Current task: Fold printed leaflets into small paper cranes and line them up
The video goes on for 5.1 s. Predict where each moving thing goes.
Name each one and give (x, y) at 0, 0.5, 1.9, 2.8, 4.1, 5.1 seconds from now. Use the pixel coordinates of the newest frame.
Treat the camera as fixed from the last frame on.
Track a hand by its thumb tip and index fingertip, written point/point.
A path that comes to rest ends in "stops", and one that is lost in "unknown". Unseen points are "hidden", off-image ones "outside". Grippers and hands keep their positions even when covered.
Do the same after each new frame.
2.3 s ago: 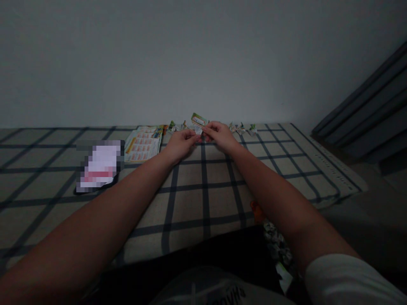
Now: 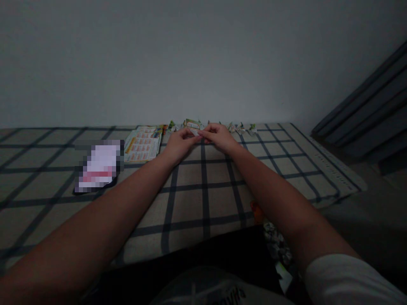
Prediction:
left hand: (202, 137)/(198, 137) (201, 133)/(194, 132) (195, 131)/(192, 133) (201, 137)/(199, 140) (195, 127)/(193, 134) (195, 124)/(194, 129)
right hand: (195, 131)/(204, 135) (198, 126)/(204, 132) (200, 129)/(201, 125) (199, 132)/(202, 130) (196, 131)/(199, 139) (199, 126)/(208, 134)

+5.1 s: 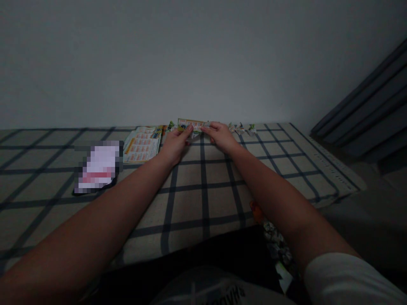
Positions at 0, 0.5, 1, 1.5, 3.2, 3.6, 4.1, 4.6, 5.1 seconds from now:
folded printed leaflet: (193, 125) (196, 128) (198, 127) (198, 129) (197, 135) (198, 137) (198, 133) stops
left hand: (194, 125)/(193, 130) (191, 131)/(192, 126) (201, 134)/(195, 132) (195, 129)/(195, 133) (201, 137)/(197, 139) (200, 133)/(198, 139) (198, 130)/(195, 138) stops
right hand: (198, 127)/(207, 134) (202, 128)/(201, 125) (207, 125)/(206, 125) (203, 121)/(207, 128) (197, 130)/(201, 134) (196, 130)/(200, 135) (196, 132)/(198, 135) (197, 133)/(199, 137) (196, 135)/(198, 139)

